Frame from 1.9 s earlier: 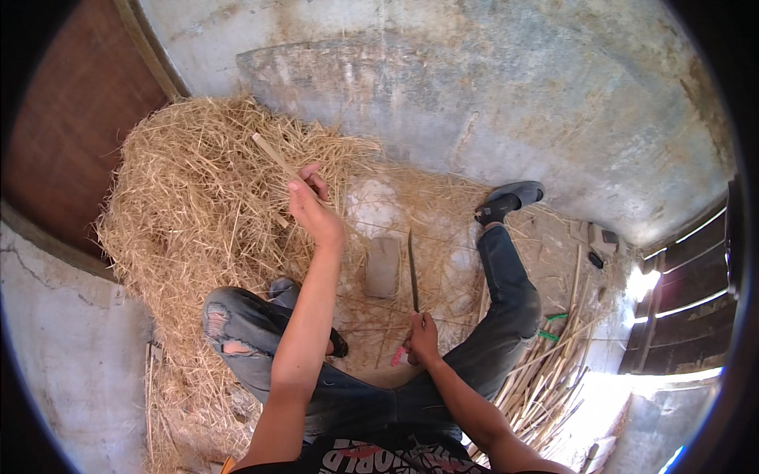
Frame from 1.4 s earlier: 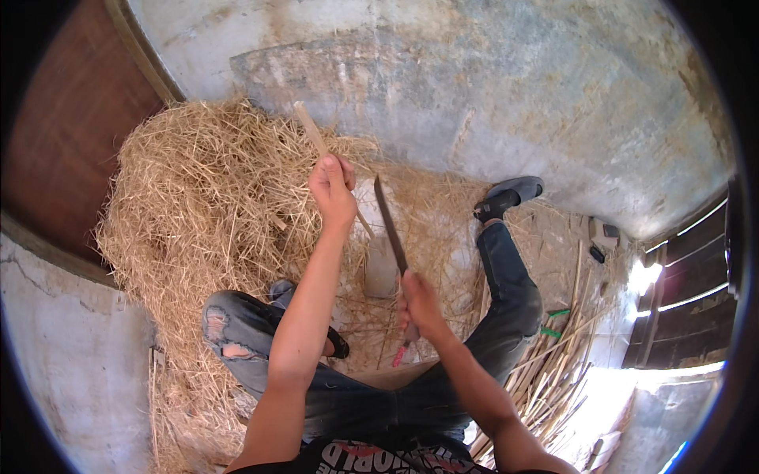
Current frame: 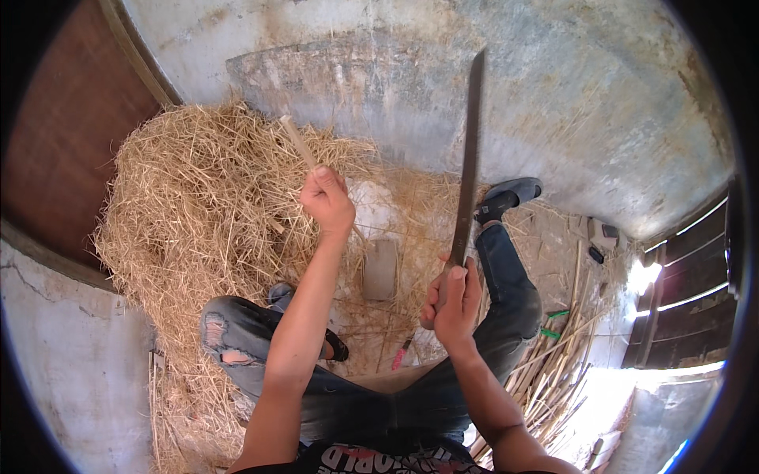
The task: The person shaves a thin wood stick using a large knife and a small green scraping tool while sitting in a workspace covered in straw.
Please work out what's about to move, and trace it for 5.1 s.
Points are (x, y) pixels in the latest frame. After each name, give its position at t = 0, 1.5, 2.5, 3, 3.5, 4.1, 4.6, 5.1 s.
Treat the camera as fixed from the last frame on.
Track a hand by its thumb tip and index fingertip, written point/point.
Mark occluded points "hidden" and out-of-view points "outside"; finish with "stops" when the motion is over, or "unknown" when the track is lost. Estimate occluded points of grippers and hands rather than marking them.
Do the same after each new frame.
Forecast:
thin wooden stick: (312, 165) (312, 170) (312, 172) (293, 188) (310, 176) (325, 165) (322, 160) (311, 161)
large knife: (466, 201) (403, 299) (468, 202) (405, 251) (392, 266) (398, 259) (407, 264) (405, 275)
left hand: (319, 165)/(337, 185) (304, 172)/(329, 193) (306, 174)/(333, 190) (299, 193)/(322, 202) (318, 177)/(337, 190) (334, 166)/(348, 179) (330, 160)/(344, 176) (320, 157)/(336, 172)
right hand: (454, 268)/(438, 264) (403, 311)/(398, 319) (447, 272)/(430, 268) (408, 285)/(401, 293) (399, 291)/(395, 302) (403, 299)/(396, 307) (408, 300)/(402, 307) (408, 307)/(403, 316)

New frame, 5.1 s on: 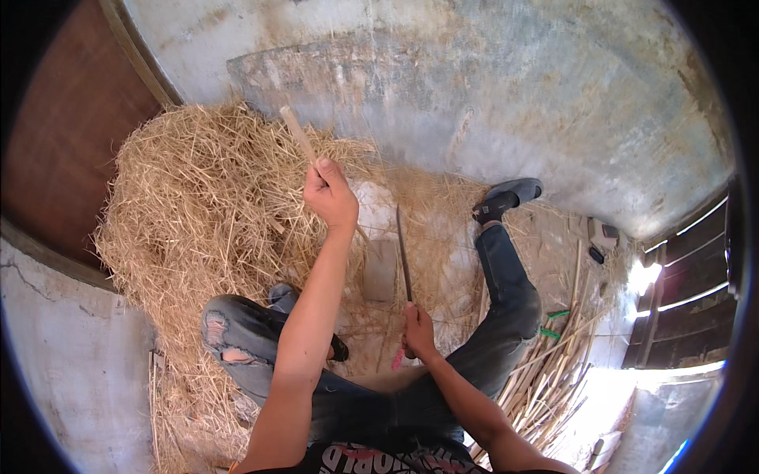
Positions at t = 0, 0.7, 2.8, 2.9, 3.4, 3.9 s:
large knife: (407, 275) (461, 190) (407, 290) (419, 252) (405, 299) (393, 287)
left hand: (322, 157)/(338, 172) (331, 148)/(342, 174) (312, 167)/(328, 187) (318, 164)/(333, 186) (333, 164)/(346, 184) (331, 162)/(344, 183)
right hand: (409, 307)/(404, 316) (444, 255)/(420, 258) (407, 304)/(402, 316) (423, 284)/(413, 295) (410, 309)/(403, 325) (399, 302)/(391, 314)

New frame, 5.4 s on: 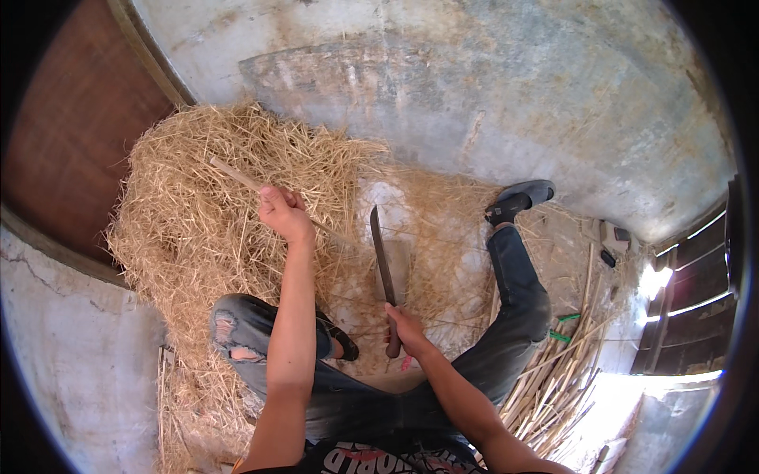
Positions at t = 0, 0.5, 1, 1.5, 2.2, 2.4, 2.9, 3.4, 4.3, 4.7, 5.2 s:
thin wooden stick: (260, 188) (283, 185) (288, 186) (292, 189) (315, 178) (326, 174) (318, 173) (316, 173) (298, 183) (294, 182) (292, 199)
large knife: (385, 275) (372, 260) (361, 248) (402, 304) (408, 286) (396, 278) (411, 298) (409, 294) (426, 229) (428, 274) (414, 293)
left hand: (259, 187)/(283, 202) (285, 184)/(303, 200) (293, 183)/(310, 198) (296, 180)/(310, 198) (310, 184)/(340, 196) (325, 177)/(353, 193) (319, 174)/(346, 191) (315, 179)/(341, 192) (297, 181)/(323, 194) (291, 185)/(322, 190) (292, 180)/(310, 194)
right hand: (391, 304)/(390, 314) (384, 283)/(378, 297) (375, 275)/(367, 291) (405, 319)/(400, 327) (402, 330)/(413, 314) (396, 314)/(405, 298) (405, 314)/(413, 303) (404, 308)/(412, 295) (405, 293)/(415, 275) (417, 300)/(423, 290) (406, 313)/(412, 301)

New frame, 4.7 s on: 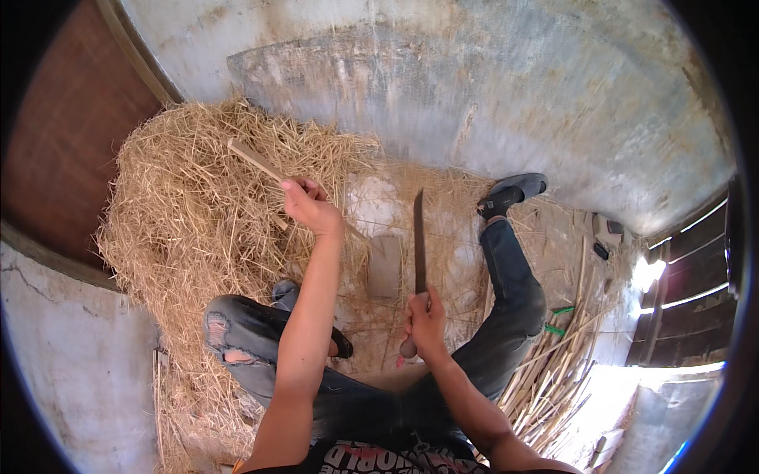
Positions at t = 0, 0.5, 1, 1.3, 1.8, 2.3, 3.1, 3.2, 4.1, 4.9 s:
thin wooden stick: (282, 179) (280, 196) (276, 203) (284, 208) (311, 180) (322, 175) (322, 181) (330, 179) (301, 189) (301, 188)
large knife: (421, 270) (407, 289) (414, 298) (433, 289) (395, 293) (394, 258) (464, 199) (402, 295) (401, 238) (402, 301)
left hand: (279, 182)/(311, 186) (280, 177)/(299, 191) (274, 192)/(298, 200) (259, 204)/(291, 206) (319, 173)/(330, 185) (327, 164)/(337, 177) (329, 167)/(336, 175) (332, 165)/(341, 171) (303, 171)/(314, 176) (306, 175)/(311, 170)
right hand: (410, 297)/(416, 286) (400, 309)/(405, 297) (402, 318)/(408, 308) (425, 321)/(433, 310) (392, 333)/(400, 317) (401, 294)/(404, 282) (425, 295)/(432, 276) (402, 319)/(410, 304) (395, 301)/(399, 284) (404, 329)/(410, 316)

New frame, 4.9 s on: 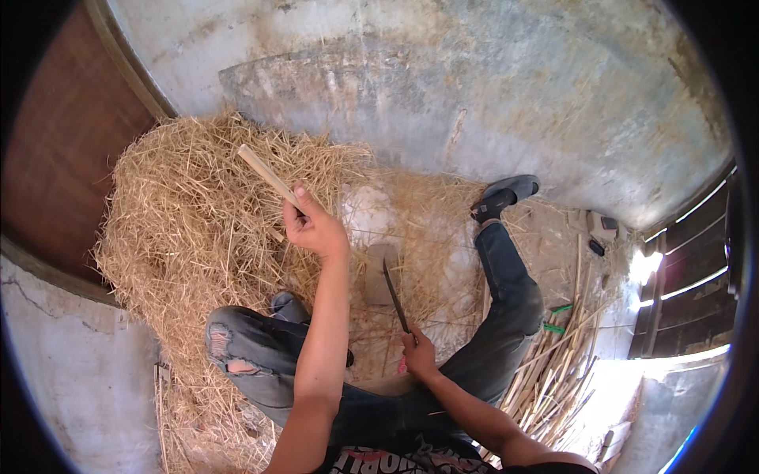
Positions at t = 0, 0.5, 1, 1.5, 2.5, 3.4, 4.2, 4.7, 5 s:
thin wooden stick: (295, 200) (315, 192) (283, 203) (334, 230) (397, 200) (333, 161) (341, 204) (344, 195) (358, 206)
large knife: (398, 308) (397, 309) (400, 306) (475, 242) (557, 143) (483, 202) (405, 251) (383, 265) (467, 200)
left hand: (299, 188)/(304, 183) (320, 182)/(319, 173) (289, 192)/(293, 185) (213, 244)/(223, 240) (320, 208)/(299, 192) (343, 167)/(338, 145) (316, 149)/(335, 150) (325, 149)/(340, 154) (336, 145)/(353, 154)
right hand: (401, 335)/(407, 322) (395, 325)/(403, 313) (402, 325)/(410, 312) (431, 269)/(442, 270) (477, 177)/(499, 168) (450, 261)/(461, 246) (402, 311)/(408, 305) (395, 322)/(396, 303) (436, 302)/(459, 258)

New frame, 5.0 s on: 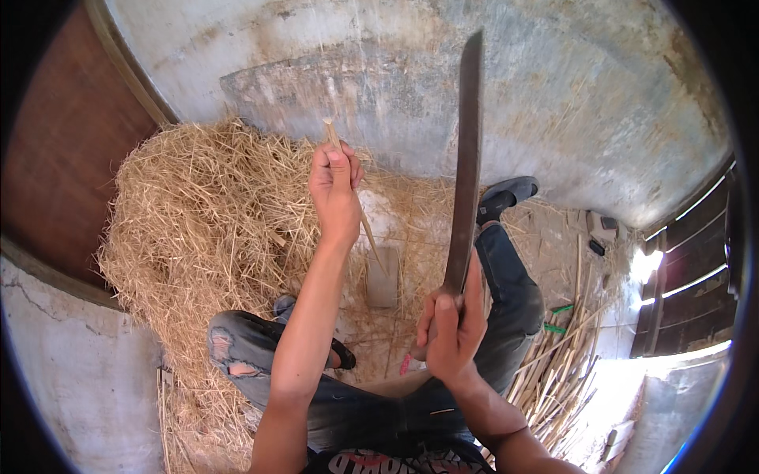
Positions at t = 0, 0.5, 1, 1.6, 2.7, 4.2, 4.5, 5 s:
thin wooden stick: (358, 209) (358, 203) (362, 202) (371, 205) (350, 193) (296, 151) (296, 156) (304, 137)
large knife: (465, 201) (487, 201) (461, 218) (419, 278) (401, 284) (423, 203) (395, 292) (402, 300)
left hand: (335, 149)/(352, 158) (332, 146)/(348, 156) (337, 149)/(351, 160) (362, 161)/(365, 175) (326, 152)/(343, 157) (305, 157)/(329, 159) (302, 157)/(325, 157) (312, 139)/(330, 140)
right hand: (436, 303)/(458, 258) (453, 312)/(472, 266) (454, 318)/(468, 274) (442, 334)/(449, 294) (410, 336)/(416, 306) (419, 303)/(435, 256) (404, 327)/(408, 308) (395, 320)/(408, 292)

